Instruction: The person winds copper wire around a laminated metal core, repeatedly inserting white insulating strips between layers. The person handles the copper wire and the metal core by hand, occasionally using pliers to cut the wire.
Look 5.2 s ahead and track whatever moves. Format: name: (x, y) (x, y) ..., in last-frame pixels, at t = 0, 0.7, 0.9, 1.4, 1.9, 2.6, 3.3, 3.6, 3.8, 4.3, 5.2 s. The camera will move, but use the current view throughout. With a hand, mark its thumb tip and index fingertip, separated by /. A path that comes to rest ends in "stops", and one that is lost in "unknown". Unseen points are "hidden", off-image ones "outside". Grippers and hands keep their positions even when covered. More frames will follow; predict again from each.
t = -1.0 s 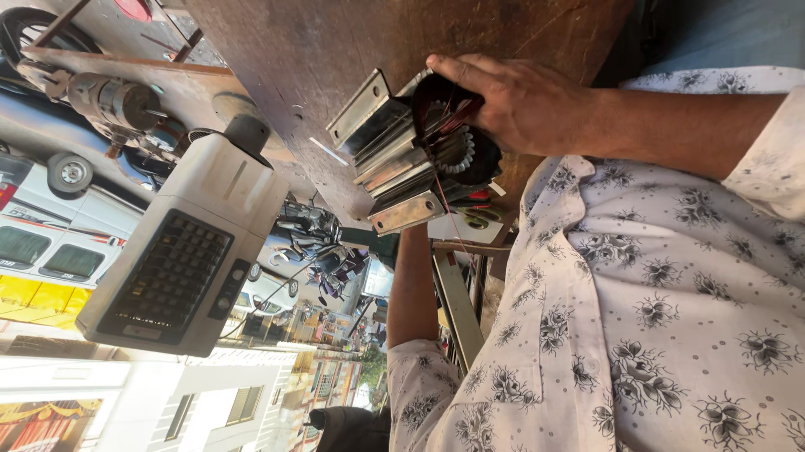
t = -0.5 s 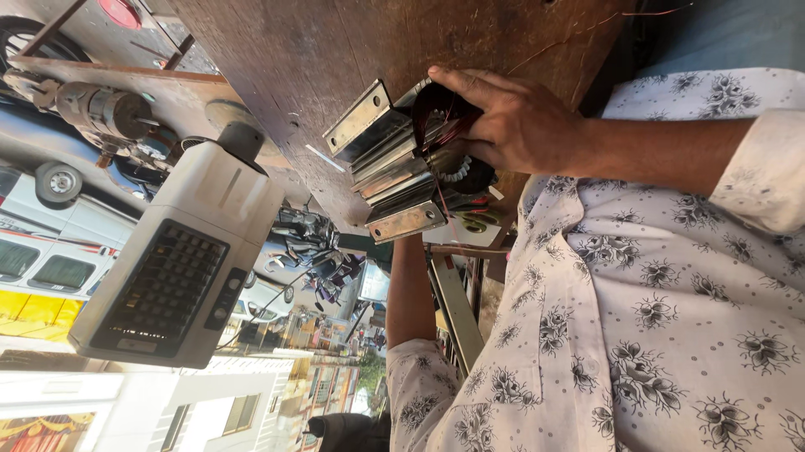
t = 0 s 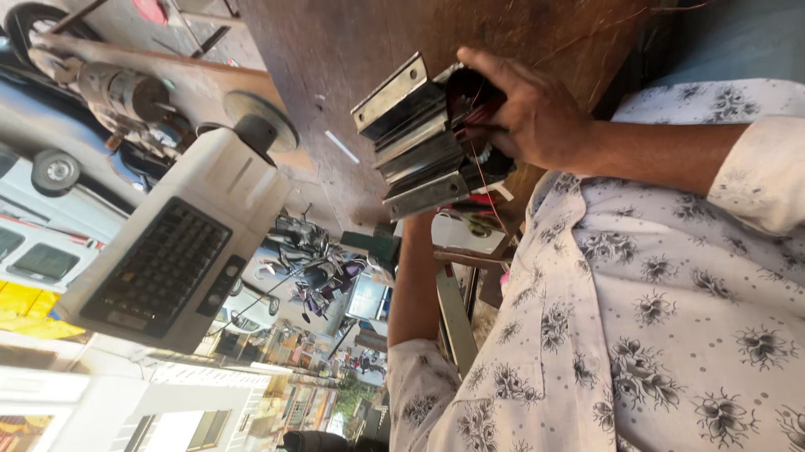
finned metal motor core with copper windings: (430, 136) (429, 144) (427, 147) (428, 146) (428, 147) (425, 153) (429, 152) (428, 151) (430, 153) (426, 153) (424, 164)
right hand: (478, 137)/(468, 125) (480, 133)/(478, 132) (484, 133)/(492, 133) (485, 120)/(486, 106) (479, 149)/(464, 138) (477, 137)/(468, 127) (483, 123)/(492, 114) (483, 122)/(475, 108) (488, 117)/(471, 103) (472, 148)/(465, 138) (475, 143)/(495, 144)

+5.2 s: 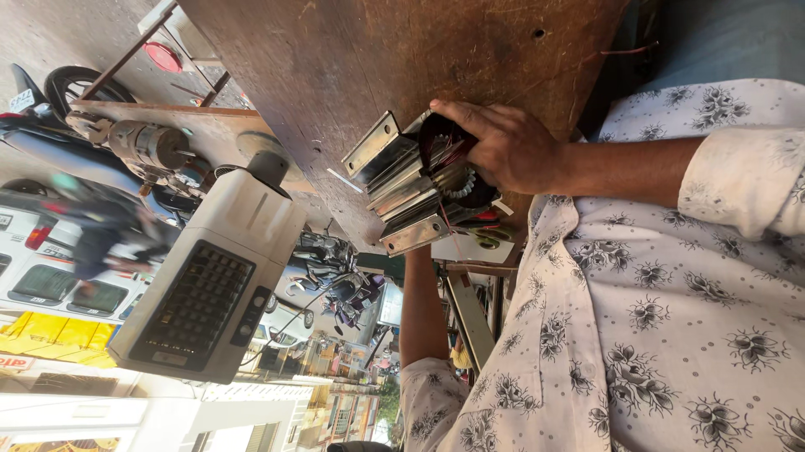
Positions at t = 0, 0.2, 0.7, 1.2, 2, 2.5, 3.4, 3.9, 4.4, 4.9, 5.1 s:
finned metal motor core with copper windings: (419, 180) (419, 181) (418, 185) (420, 187) (428, 181) (422, 164) (414, 230) stops
white insulating strip: hidden hidden hidden hidden hidden hidden (457, 163) (467, 197) (502, 228) (507, 241) (517, 239)
left hand: (437, 181)/(421, 164) (441, 184)/(424, 168) (443, 201)/(428, 184) (449, 210)/(434, 192) (480, 189)/(461, 175) (465, 165)/(439, 152) (470, 158)/(461, 169) (468, 202)/(455, 194) (496, 226)/(484, 208) (504, 240)/(501, 220) (507, 240)/(502, 222)
right hand: (460, 158)/(479, 155) (461, 150)/(468, 143) (457, 156)/(452, 145) (459, 156)/(473, 151) (475, 146)/(475, 144) (505, 143)/(470, 141) (561, 159)/(550, 158) (513, 223)/(498, 207) (509, 243)/(494, 230) (535, 241)/(517, 246) (543, 233)/(525, 241)

